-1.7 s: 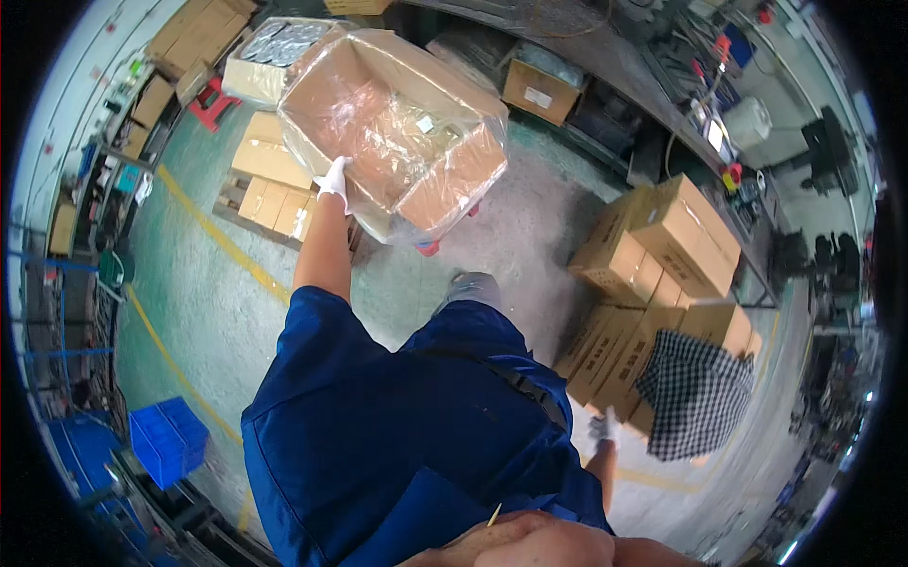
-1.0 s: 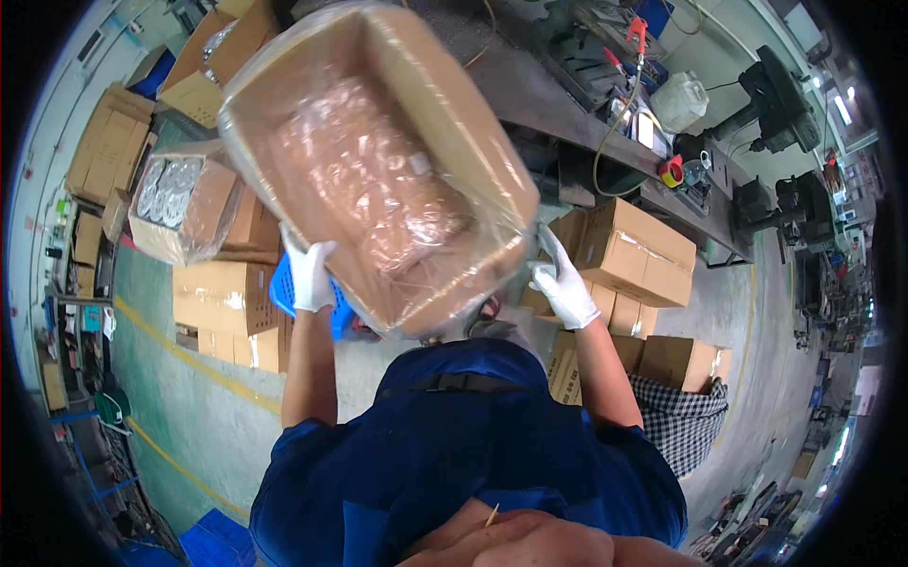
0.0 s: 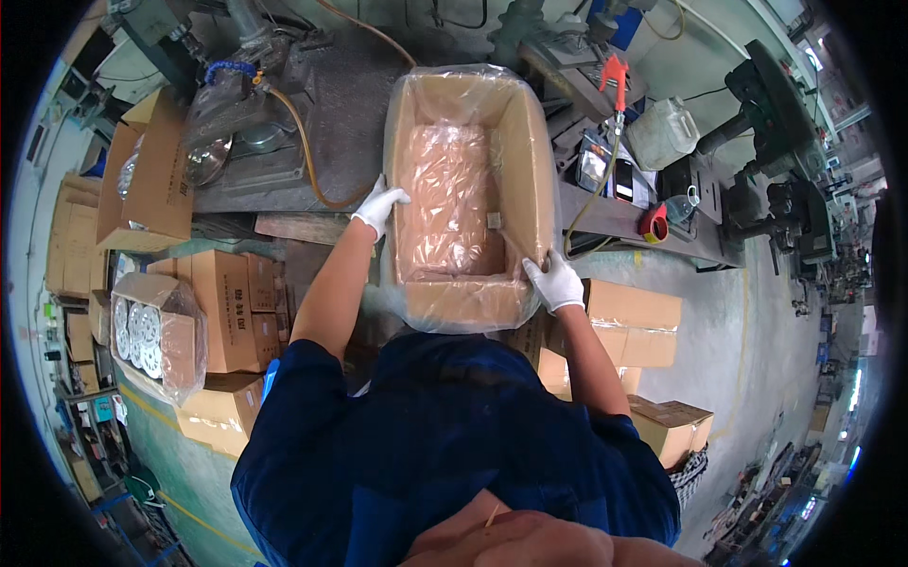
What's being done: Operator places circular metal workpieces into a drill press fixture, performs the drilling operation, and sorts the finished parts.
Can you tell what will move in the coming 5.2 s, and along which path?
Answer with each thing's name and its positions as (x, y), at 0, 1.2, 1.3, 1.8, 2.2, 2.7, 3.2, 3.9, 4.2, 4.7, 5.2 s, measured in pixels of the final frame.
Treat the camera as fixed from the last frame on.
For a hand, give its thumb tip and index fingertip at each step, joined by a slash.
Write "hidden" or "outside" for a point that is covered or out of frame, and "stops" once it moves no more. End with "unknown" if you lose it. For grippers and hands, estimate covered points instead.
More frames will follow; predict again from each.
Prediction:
plastic-lined cardboard box: (465, 196) (460, 186) (460, 186) (453, 183) (453, 179) (455, 182) (467, 191) (468, 190) (469, 188) (480, 209) (466, 221)
left hand: (406, 197)/(392, 176) (400, 172)/(390, 159) (400, 171)/(390, 158) (402, 192)/(371, 174) (400, 182)/(362, 169) (404, 191)/(366, 178) (407, 218)/(371, 191) (411, 219)/(377, 197) (411, 220)/(382, 193) (436, 297)/(395, 237) (397, 354)/(338, 272)
right hand: (528, 263)/(552, 254) (519, 201)/(534, 175) (520, 197)/(534, 172) (520, 180)/(536, 159) (528, 179)/(551, 161) (515, 206)/(546, 195) (479, 204)/(482, 195) (526, 188)/(524, 188) (530, 200)/(557, 207) (540, 238)/(560, 237) (555, 260)/(566, 240)

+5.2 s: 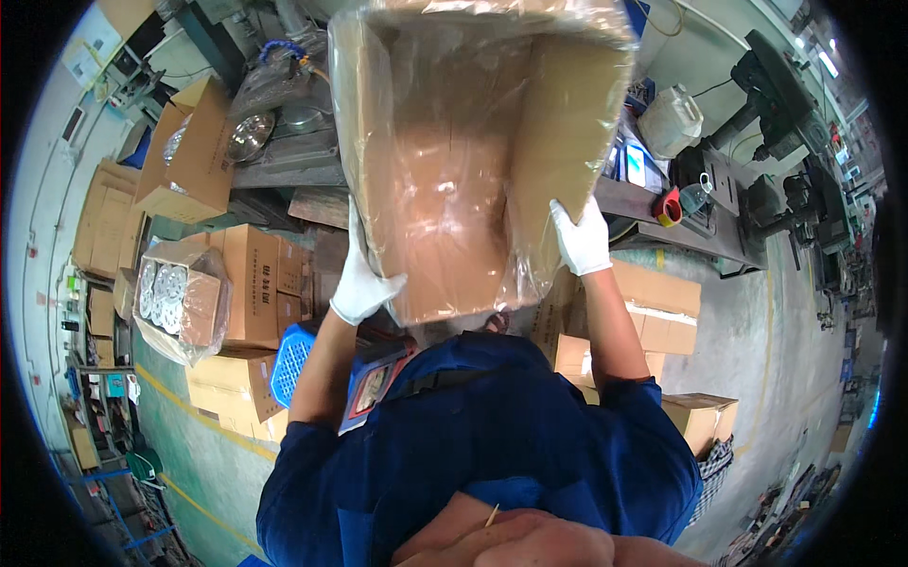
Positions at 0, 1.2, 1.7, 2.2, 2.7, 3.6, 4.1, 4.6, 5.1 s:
plastic-lined cardboard box: (471, 156) (688, 46) (681, 52) (473, 119) (492, 181) (467, 172) (467, 162) (466, 166) (477, 156)
right hand: (557, 201)/(567, 187) outside (601, 14)/outside (584, 163)/(602, 160) (572, 208)/(585, 214) (524, 138)/(536, 153) (511, 73)/(517, 60) (538, 105)/(545, 89) (542, 205)/(546, 198)

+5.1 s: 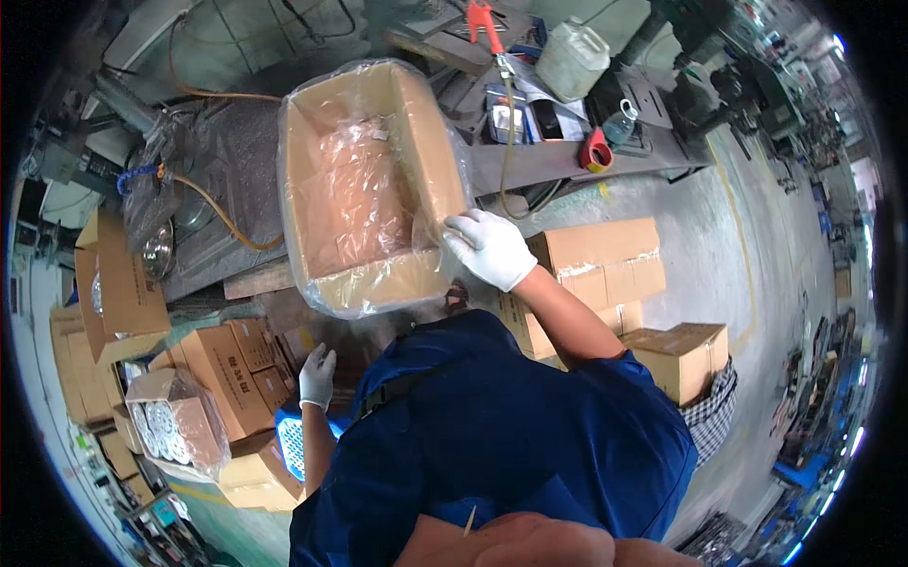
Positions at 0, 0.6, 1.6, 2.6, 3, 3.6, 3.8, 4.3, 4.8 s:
dark snack pouch: (504, 119) (504, 119) (504, 119) (504, 119) (504, 119) (504, 119) (504, 119) (508, 135) (592, 102)
white work glove: hidden hidden hidden hidden hidden (263, 283) (318, 308) (342, 355) (323, 341)
left hand: (333, 353)/(323, 345) (360, 387)/(354, 376) (255, 335)/(258, 334) (267, 197)/(292, 232) (280, 186)/(295, 181) (204, 273)/(208, 270) (255, 298)/(257, 311) (276, 348)/(283, 357) (278, 306)/(276, 292)
right hand: (453, 239)/(455, 227) (438, 274)/(433, 262) (313, 256)/(314, 242) (327, 246)/(315, 238) (300, 224)/(299, 210) (527, 153)/(521, 146) (520, 118)/(522, 110) (508, 105)/(509, 102) (602, 108)/(610, 109)

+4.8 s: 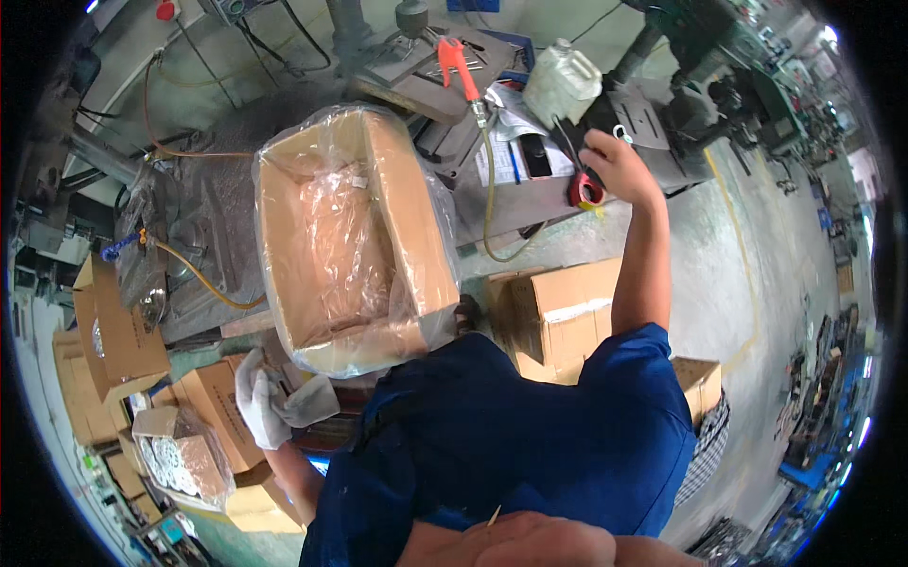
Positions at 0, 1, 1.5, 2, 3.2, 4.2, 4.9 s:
dark snack pouch: (573, 149) (256, 359) (272, 361) (271, 374) (269, 374) (236, 394) (226, 340)
wooden toothpick: (495, 516) (495, 516) (495, 516) (495, 516) (495, 516) (495, 516) (461, 560)
white work glove: (306, 404) (312, 435) (309, 437) (294, 444) (310, 431) (298, 446) (293, 411)
left hand: (262, 374)/(260, 358) (275, 392)/(262, 365) (279, 387)/(281, 373) (249, 390)/(267, 381) (257, 386)/(279, 378) (223, 425)/(238, 398) (213, 374)/(229, 346)
right hand: (585, 153)/(594, 152) (267, 348)/(265, 327) (289, 344)/(296, 337) (292, 380)/(278, 369) (256, 389)/(270, 374) outside outside

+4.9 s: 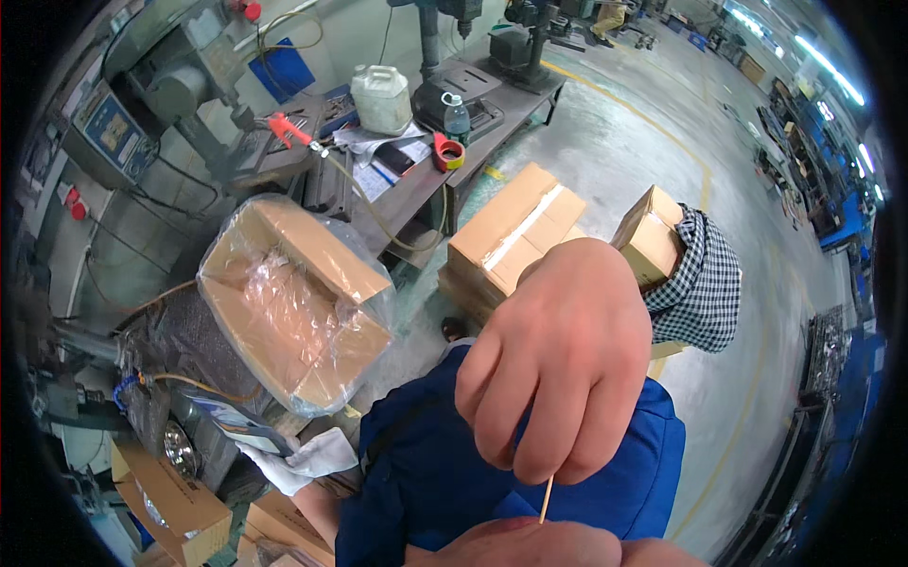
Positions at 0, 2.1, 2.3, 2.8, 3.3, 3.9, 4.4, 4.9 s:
dark snack pouch: (238, 422) (288, 336) (295, 323) (333, 324) (356, 308) (372, 272) (426, 188) (349, 180)
white work glove: (321, 455) (335, 392) (329, 380) (342, 368) (352, 357) (346, 358) (347, 379) (357, 362)
left hand: (235, 447)/(243, 427) (259, 370)/(269, 355) (276, 344)/(270, 339) (328, 315)/(323, 325) (339, 307)/(337, 315) (330, 317)/(324, 306) (320, 346)/(318, 340) (322, 328)/(327, 332)
right hand: (597, 456)/(568, 452) (324, 277)/(310, 256) (327, 297)/(318, 287) (348, 300)/(345, 293) (379, 277)/(378, 266) (395, 247)/(397, 236) (429, 174)/(431, 171) (364, 200)/(372, 191)

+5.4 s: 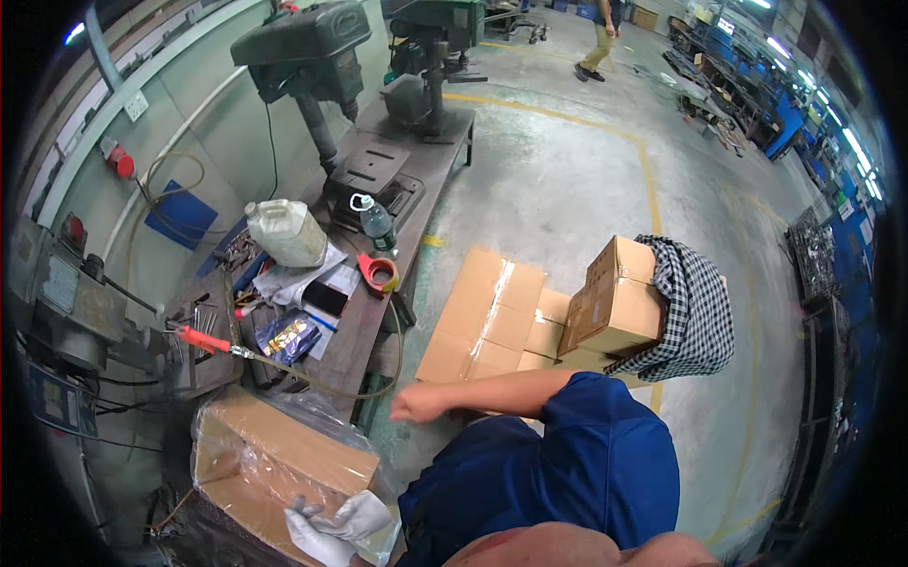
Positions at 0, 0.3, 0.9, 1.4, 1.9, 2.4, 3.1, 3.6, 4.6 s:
white work glove: (356, 516) (351, 517) (401, 539) (461, 496) (476, 432) hidden hidden hidden hidden
left hand: (284, 511)/(293, 500) (276, 523)/(286, 501) (357, 550)/(355, 548) (439, 506)/(432, 509) (491, 459)/(481, 464) (525, 456)/(516, 463) (551, 455)/(544, 450) (518, 432)/(497, 428) (503, 441)/(508, 450)
right hand: (392, 423)/(398, 415) (376, 511)/(354, 503) (394, 544)/(393, 536) (478, 522)/(470, 515) (474, 425)/(474, 439) (469, 414)/(456, 410) (478, 441)/(466, 403) (474, 438)/(456, 413) (470, 448)/(473, 395)

